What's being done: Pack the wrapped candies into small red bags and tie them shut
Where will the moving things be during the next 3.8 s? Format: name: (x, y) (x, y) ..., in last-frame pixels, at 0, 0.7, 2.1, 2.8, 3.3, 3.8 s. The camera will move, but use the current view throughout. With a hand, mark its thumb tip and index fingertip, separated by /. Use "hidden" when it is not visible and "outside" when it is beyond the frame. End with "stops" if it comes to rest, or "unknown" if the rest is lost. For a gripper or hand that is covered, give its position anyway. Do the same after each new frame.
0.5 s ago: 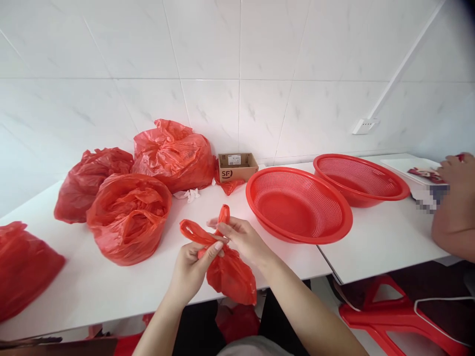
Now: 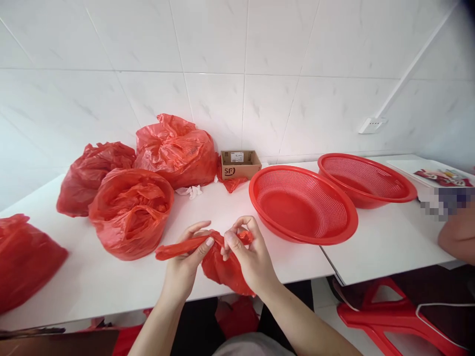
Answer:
small red plastic bag: (223, 263) (229, 273) (203, 278) (197, 279) (194, 272) (197, 271)
left hand: (210, 237)/(208, 229) (217, 260)/(218, 261) (208, 245)/(211, 242) (195, 238)/(196, 236) (190, 237)/(198, 237) (208, 251)/(211, 242)
right hand: (228, 233)/(233, 236) (224, 255)/(222, 253) (222, 244)/(218, 246) (222, 256)/(219, 259) (214, 252)/(215, 256) (224, 257)/(230, 261)

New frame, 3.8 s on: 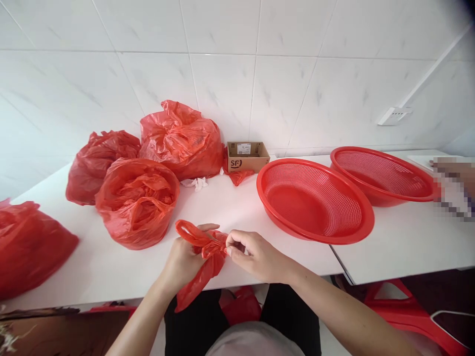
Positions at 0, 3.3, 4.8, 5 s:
open red bag of spare bags: (138, 203) (138, 203) (147, 242) (152, 236)
left hand: (214, 245)/(217, 235) (60, 218)/(66, 213) (151, 185)/(154, 179) (171, 211)/(153, 177)
right hand: (231, 252)/(237, 256) (237, 256)/(231, 252) (159, 207)/(163, 188) (179, 194)/(172, 194)

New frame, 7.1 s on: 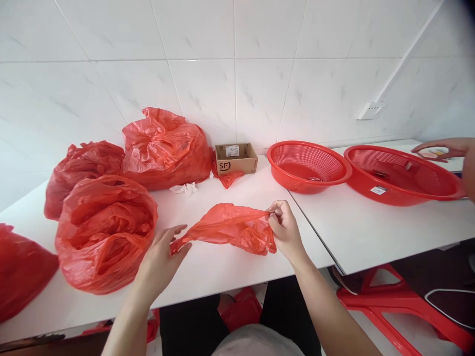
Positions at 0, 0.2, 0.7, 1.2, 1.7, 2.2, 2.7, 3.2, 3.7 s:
small red plastic bag: (230, 227) (233, 230) (246, 240) (238, 248) (237, 238) (243, 242) (237, 244) (229, 253) (239, 274)
left hand: (190, 242)/(188, 227) (212, 239)/(203, 214) (217, 230)/(216, 225) (193, 230)/(193, 227) (193, 241)/(201, 237) (212, 250)/(216, 245) (213, 255)/(215, 242) (203, 254)/(195, 229) (205, 262)/(201, 237)
right hand: (268, 217)/(271, 212) (261, 219)/(262, 215) (276, 226)/(270, 221) (263, 260)/(254, 249) (266, 255)/(254, 233) (262, 243)/(248, 226) (260, 236)/(252, 232) (278, 247)/(261, 224) (286, 199)/(282, 179)

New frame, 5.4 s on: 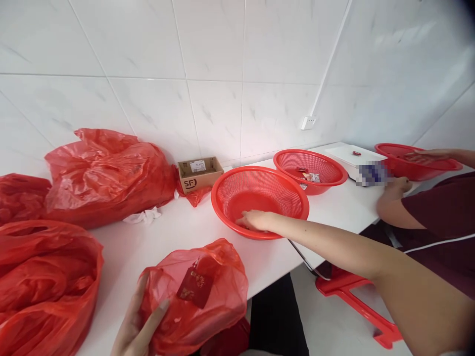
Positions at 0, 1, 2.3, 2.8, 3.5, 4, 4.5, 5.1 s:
small red plastic bag: (194, 295) hidden (174, 302) (151, 315) (182, 329) (185, 301) (186, 309) (167, 314)
bunch of wrapped candies: (249, 222) (197, 284) (197, 284) (165, 302) hidden hidden hidden hidden
right hand: (248, 233)/(244, 233) (244, 223)/(242, 217) (243, 268)/(221, 251) (240, 215)/(234, 208) (147, 315)/(126, 312) (198, 244)/(193, 238) (182, 272)/(166, 254) (168, 300)/(165, 281)

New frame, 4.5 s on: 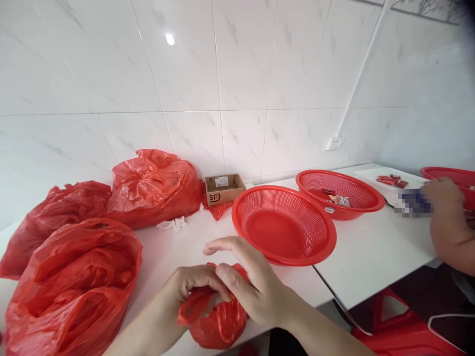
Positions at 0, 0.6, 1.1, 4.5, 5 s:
small red plastic bag: (219, 314) (200, 316) (214, 293) hidden hidden
left hand: (211, 300)/(224, 307) (197, 284)/(211, 259) (163, 298)/(176, 317) unknown
right hand: (219, 277)/(206, 258) (203, 302)/(198, 284) (234, 239)/(238, 250) (238, 308)/(231, 306) (345, 192)/(340, 179)

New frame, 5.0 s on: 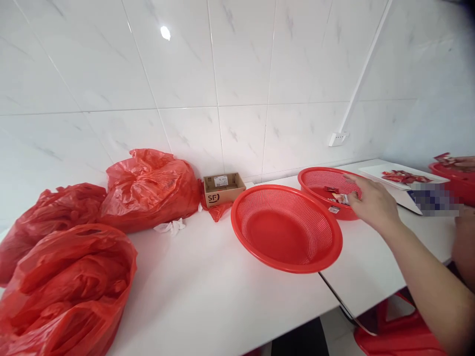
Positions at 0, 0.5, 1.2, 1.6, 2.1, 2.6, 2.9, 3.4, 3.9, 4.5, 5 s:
small red plastic bag: hidden hidden hidden hidden hidden hidden hidden (154, 259) (181, 239) outside (205, 289)
open red bag of spare bags: (68, 290) (68, 290) (68, 290) (68, 290) (62, 314) (93, 317) (117, 324) (116, 325) (144, 260) (112, 264) (50, 295)
red plastic colander basket: (334, 191) (351, 181) (244, 242) (269, 225) (285, 229) (290, 227) stops
right hand: (351, 192)/(345, 177) (352, 196)/(347, 194) (304, 265)/(279, 269) (283, 257)/(264, 247) (263, 253)/(252, 238) (187, 298)/(180, 285) (138, 305)/(142, 271) (158, 267)/(152, 276) (208, 231)/(202, 230) (188, 316)/(195, 324) (216, 259)/(218, 256)

